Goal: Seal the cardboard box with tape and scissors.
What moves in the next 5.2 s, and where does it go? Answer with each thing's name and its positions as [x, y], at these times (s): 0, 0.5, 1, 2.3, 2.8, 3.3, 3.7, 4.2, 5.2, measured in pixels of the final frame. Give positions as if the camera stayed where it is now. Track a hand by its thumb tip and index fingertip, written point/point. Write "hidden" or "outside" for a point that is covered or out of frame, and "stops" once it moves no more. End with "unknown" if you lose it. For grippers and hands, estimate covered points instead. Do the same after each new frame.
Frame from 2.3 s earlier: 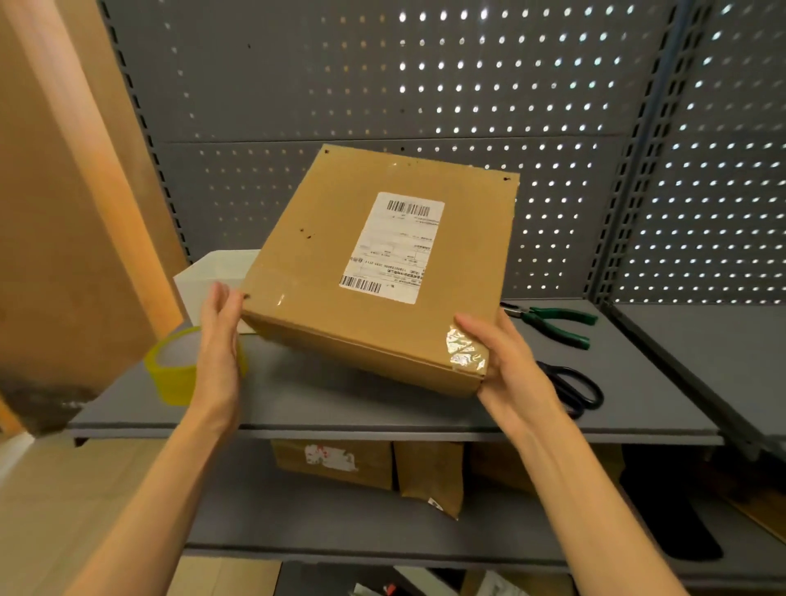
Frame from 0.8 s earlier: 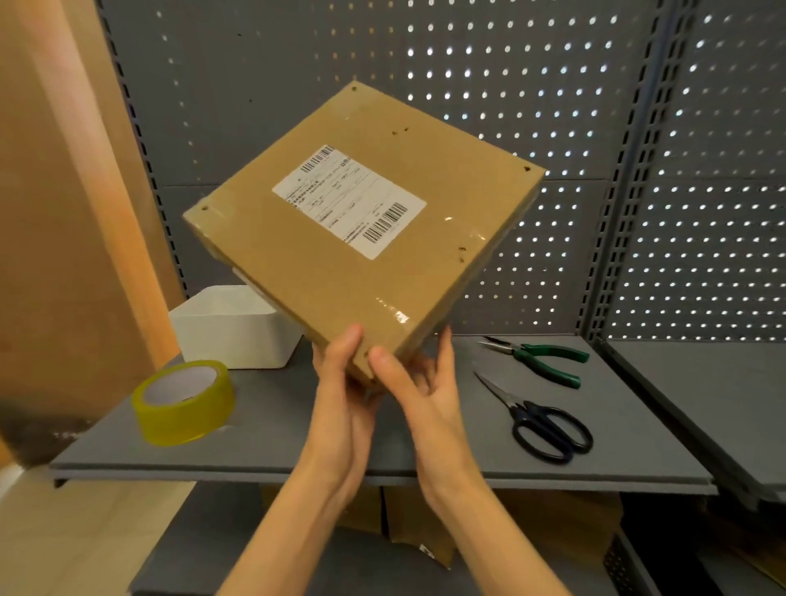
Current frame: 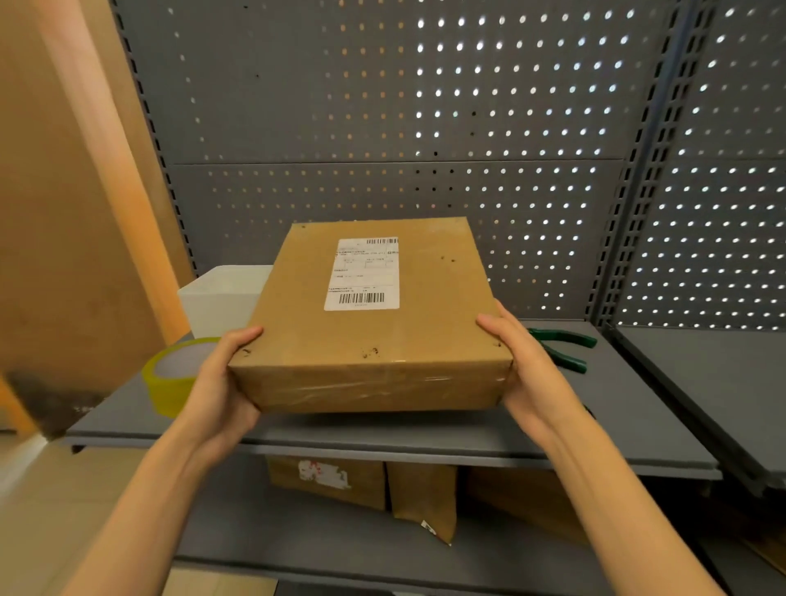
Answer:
cardboard box with white shipping label: [375, 313] [376, 344] [379, 339] [396, 341] stops
yellowish roll of packing tape: [182, 375] [182, 375] [182, 375] [182, 375] [196, 373] [184, 352] [146, 380] [124, 391] [119, 395]
left hand: [262, 325]/[288, 319] [283, 333]/[299, 337] [293, 325]/[301, 332] [203, 360]/[221, 318] [215, 394]/[225, 361] [200, 346]/[198, 342] [160, 367]/[170, 362] [145, 386]/[153, 374] [152, 363]/[167, 364]
right hand: [478, 315]/[477, 293] [461, 336]/[459, 328] [457, 326]/[458, 321] [330, 330]/[323, 312] [261, 332]/[263, 319] [257, 316]/[248, 310] [145, 354]/[133, 335] [129, 364]/[122, 351] [135, 327]/[145, 330]

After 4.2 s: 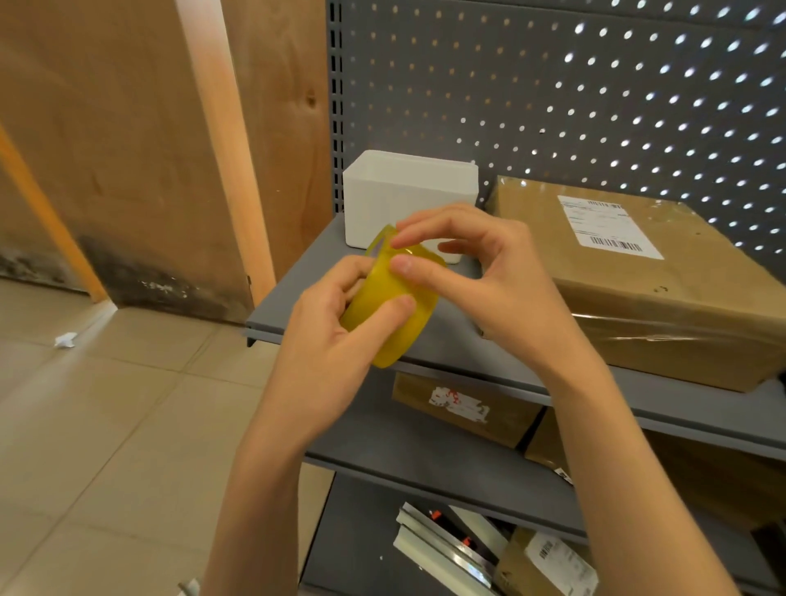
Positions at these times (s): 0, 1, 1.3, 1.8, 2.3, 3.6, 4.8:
yellowish roll of packing tape: [393, 296] [410, 302] [436, 334] [440, 370] [566, 380] [607, 358] [619, 351]
left hand: [414, 294]/[418, 279] [445, 266]/[435, 269] [466, 283]/[461, 300] [466, 289]/[469, 320] [576, 306]/[551, 310] [612, 299]/[582, 313] [594, 289]/[567, 308]
right hand: [392, 261]/[384, 242] [419, 210]/[424, 216] [443, 210]/[447, 223] [453, 206]/[470, 215] [525, 197]/[531, 196] [514, 228]/[515, 232] [540, 213]/[511, 234]

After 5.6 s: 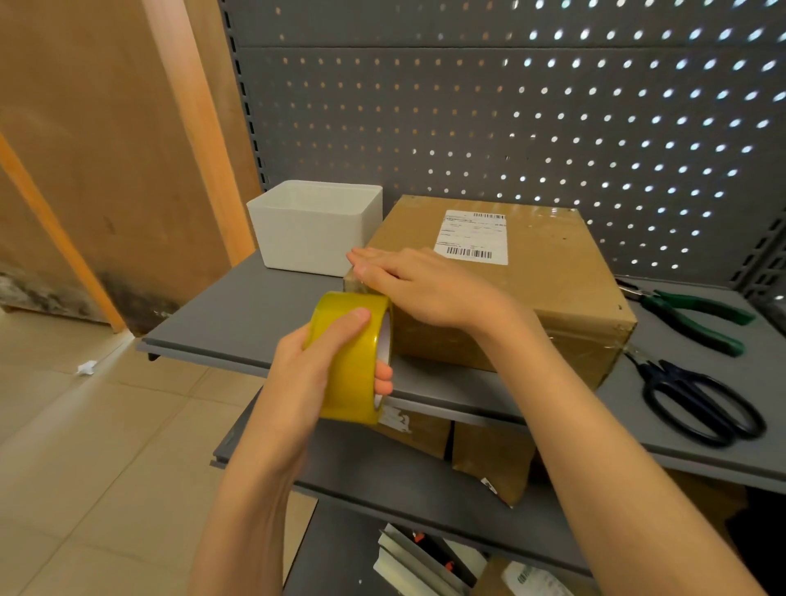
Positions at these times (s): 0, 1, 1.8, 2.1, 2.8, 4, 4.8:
yellowish roll of packing tape: [350, 358] [334, 383] [329, 401] [330, 399] [331, 417] [331, 404] [325, 400]
left hand: [365, 312]/[378, 340] [352, 321]/[367, 344] [341, 300]/[314, 310] [361, 320]/[341, 320] [358, 331]/[319, 316] [348, 317]/[350, 329] [346, 311]/[347, 316]
right hand: [357, 264]/[346, 249] [354, 268]/[350, 243] [355, 266]/[351, 243] [351, 269]/[350, 240] [351, 268]/[350, 241] [353, 266]/[353, 244] [683, 331]/[682, 309]

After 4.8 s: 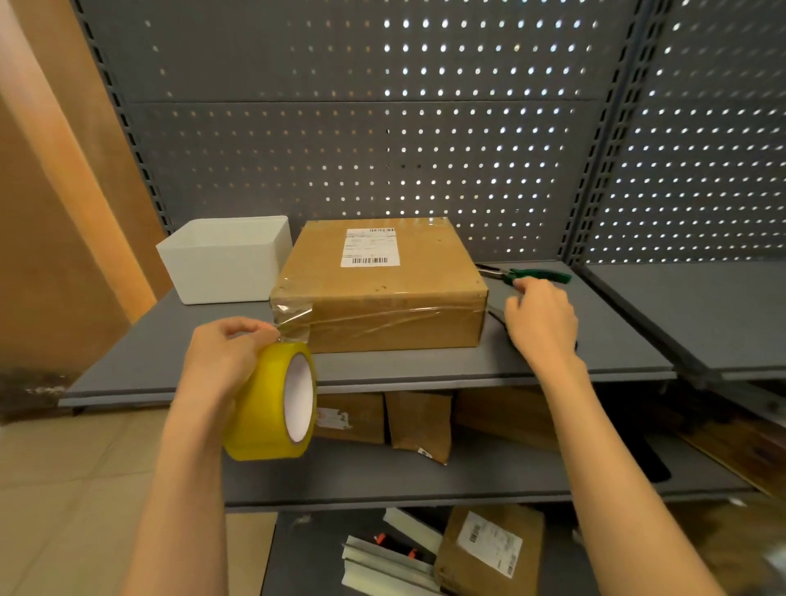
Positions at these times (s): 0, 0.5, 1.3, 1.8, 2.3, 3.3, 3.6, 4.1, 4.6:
yellowish roll of packing tape: [273, 401] [272, 401] [271, 401] [272, 402] [273, 401] [275, 404] [271, 413] [266, 448] [260, 405]
dark-handled scissors: [501, 322] [521, 325] [375, 325] [366, 344] [348, 337] [349, 349] [345, 359] [352, 360] [487, 256]
left hand: [277, 325]/[279, 327] [284, 318]/[284, 323] [278, 320]/[283, 324] [276, 320]/[281, 324] [274, 320]/[283, 325] [272, 322]/[270, 332] [263, 337]/[250, 372] [266, 370]/[257, 402] [252, 339]/[254, 377]
right hand: [521, 293]/[520, 278] [531, 327]/[546, 323] [368, 349]/[400, 316] [356, 364]/[390, 343] [338, 353]/[377, 340] [341, 368]/[375, 356] [337, 379]/[372, 366] [335, 383]/[367, 369] [483, 269]/[495, 261]

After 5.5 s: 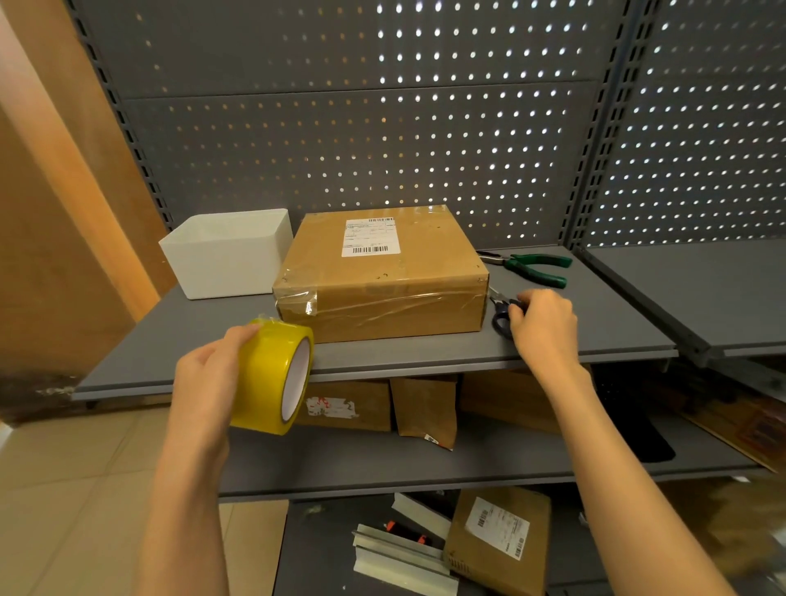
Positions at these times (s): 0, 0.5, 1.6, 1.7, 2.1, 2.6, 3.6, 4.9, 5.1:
yellowish roll of packing tape: [270, 376] [237, 360] [143, 329] stops
dark-handled scissors: [506, 312] [528, 318] stops
left hand: [249, 315]/[245, 328] [228, 309]/[239, 322] [240, 293]/[242, 270] [278, 286]/[280, 255] [284, 282]/[293, 258] [292, 287]/[297, 261] [290, 292]/[284, 271] [281, 314]/[267, 257] [238, 318]/[215, 284]
right hand: [514, 300]/[518, 297] [460, 238]/[448, 227] [328, 271]/[321, 254] [300, 277]/[296, 250] [301, 287]/[297, 258] [303, 283]/[316, 269] [302, 299]/[302, 261] [315, 308]/[307, 254] [310, 315]/[301, 278]

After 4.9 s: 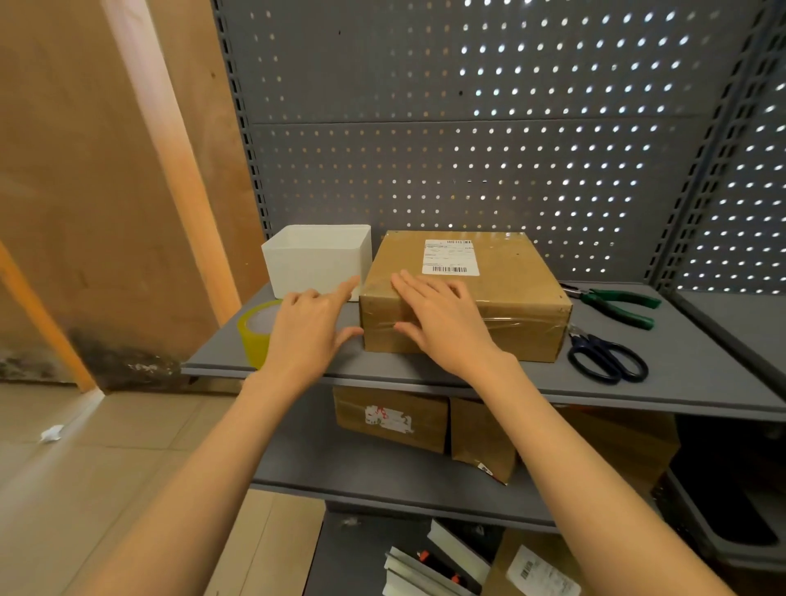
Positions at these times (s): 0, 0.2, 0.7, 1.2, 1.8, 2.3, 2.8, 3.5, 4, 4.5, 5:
yellowish roll of packing tape: [260, 333] [260, 333] [264, 333] [243, 328] [682, 287] [715, 327] [749, 325] [604, 333] [572, 320] [639, 310] [650, 311]
left hand: [363, 320]/[356, 267] [328, 318]/[311, 287] [281, 358]/[285, 321] [326, 303]/[312, 278] [485, 315]/[463, 288] [512, 337]/[488, 316] [502, 280]/[487, 341] [494, 306]/[486, 333] [488, 304]/[480, 325] [490, 304]/[481, 330] [491, 307]/[471, 319]
right hand: [394, 318]/[393, 268] [392, 324]/[386, 289] [373, 370]/[363, 353] [373, 307]/[366, 283] [467, 256]/[452, 241] [474, 283]/[473, 286] [488, 226]/[484, 233] [458, 261]/[456, 269] [449, 274]/[459, 272] [465, 257]/[460, 255] [458, 294]/[430, 282]

